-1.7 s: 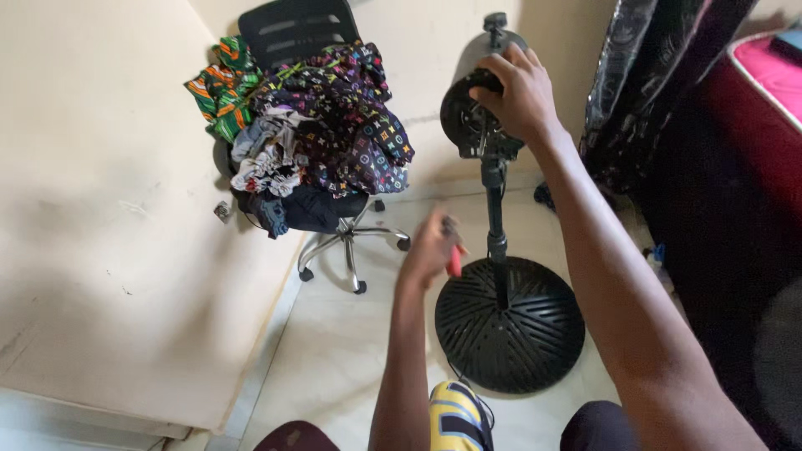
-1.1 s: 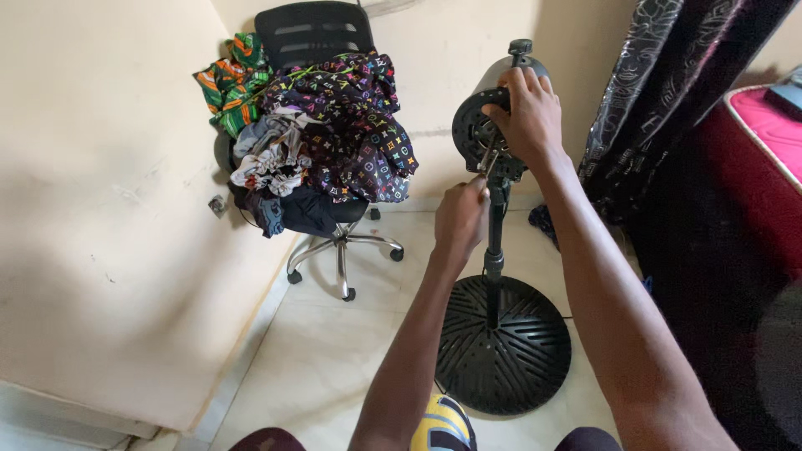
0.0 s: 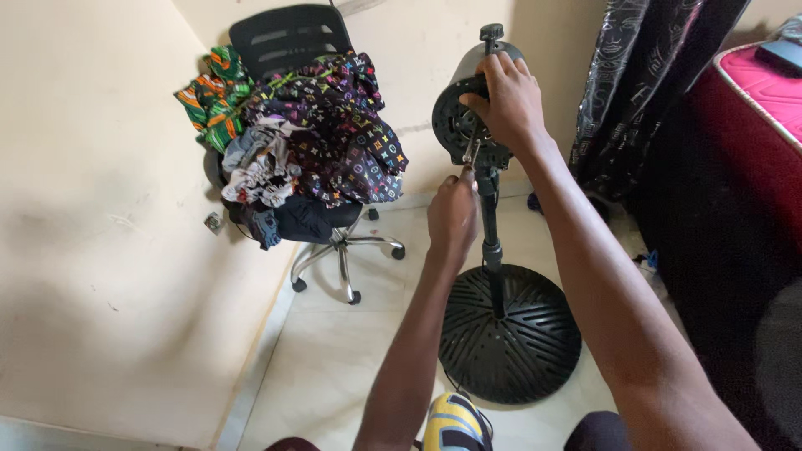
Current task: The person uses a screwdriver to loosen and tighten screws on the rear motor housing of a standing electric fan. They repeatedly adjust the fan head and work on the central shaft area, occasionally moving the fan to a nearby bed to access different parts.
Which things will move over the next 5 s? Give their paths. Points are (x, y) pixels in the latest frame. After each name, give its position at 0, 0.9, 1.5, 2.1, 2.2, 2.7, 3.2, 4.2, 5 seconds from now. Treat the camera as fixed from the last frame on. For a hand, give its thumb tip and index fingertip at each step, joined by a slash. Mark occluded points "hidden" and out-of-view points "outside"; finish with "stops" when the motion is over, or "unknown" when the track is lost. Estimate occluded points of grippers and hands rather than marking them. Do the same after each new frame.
red-handled screwdriver: (469, 172) (469, 173) (469, 174) (465, 191) (470, 190) (480, 191) (498, 188) (467, 185) (472, 198)
left hand: (468, 187)/(465, 169) (471, 186)/(468, 175) (473, 190)/(466, 171) (473, 178)/(478, 173) (475, 176)/(479, 172) (478, 177)/(484, 167) (483, 176)/(493, 159) (473, 166)/(478, 160) (474, 186)/(476, 189)
right hand: (464, 101)/(482, 72) (463, 104)/(482, 72) (464, 105)/(482, 76) (465, 108)/(482, 83) (465, 108)/(480, 83) (468, 102)/(483, 79) (466, 103)/(481, 80) (470, 219)/(457, 234) (454, 221)/(458, 231)

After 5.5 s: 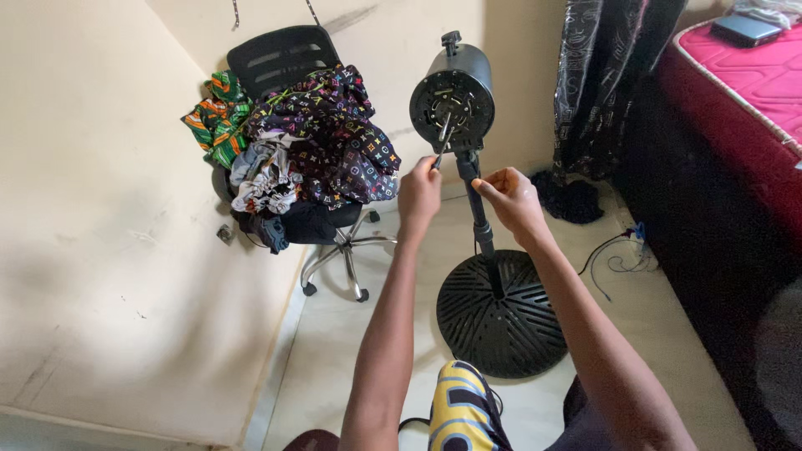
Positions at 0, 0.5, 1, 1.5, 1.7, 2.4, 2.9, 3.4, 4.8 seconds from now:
red-handled screwdriver: (435, 165) (444, 146) (448, 158) (446, 218) (415, 188) (419, 129) (416, 133) (414, 145) (421, 131)
left hand: (433, 169)/(434, 157) (448, 155)/(446, 153) (444, 152)/(452, 153) (454, 208)/(456, 208) (425, 184)/(428, 191) (431, 131)/(428, 134) (423, 137)/(423, 138) (420, 137)/(427, 143) (433, 131)/(423, 129)
right hand: (475, 182)/(485, 183) (478, 139)/(495, 92) (470, 176)/(474, 143) (473, 175)/(476, 164) (479, 155)/(494, 115) (503, 109)/(503, 100) (514, 107)/(509, 100) (507, 113)/(497, 106) (444, 139)/(439, 132)

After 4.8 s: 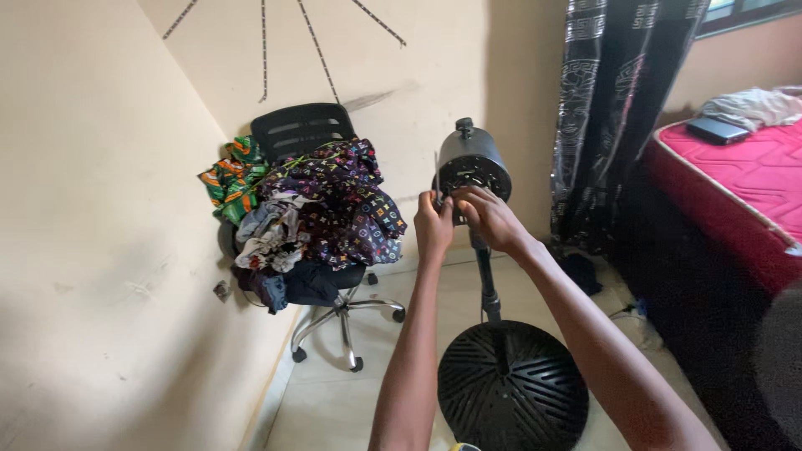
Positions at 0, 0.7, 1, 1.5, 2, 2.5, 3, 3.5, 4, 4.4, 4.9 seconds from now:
red-handled screwdriver: (439, 198) (434, 217) (437, 222) (470, 279) (416, 229) (446, 169) (475, 81) outside outside outside outside
black standing fan with bare motor head: (474, 182) (476, 188) (473, 185) (474, 182) (471, 175) (472, 141) (482, 130) stops
left hand: (450, 199)/(440, 196) (450, 210)/(447, 219) (448, 215)/(451, 222) (465, 259)/(472, 267) (410, 219)/(410, 219) (458, 156)/(456, 167) (483, 67)/(490, 84) outside outside outside outside
right hand: (463, 206)/(458, 200) (467, 212)/(474, 221) (465, 211)/(475, 221) (465, 211)/(476, 219) (465, 203)/(477, 214) (468, 174)/(474, 175) (535, 63)/(519, 86) outside outside outside outside

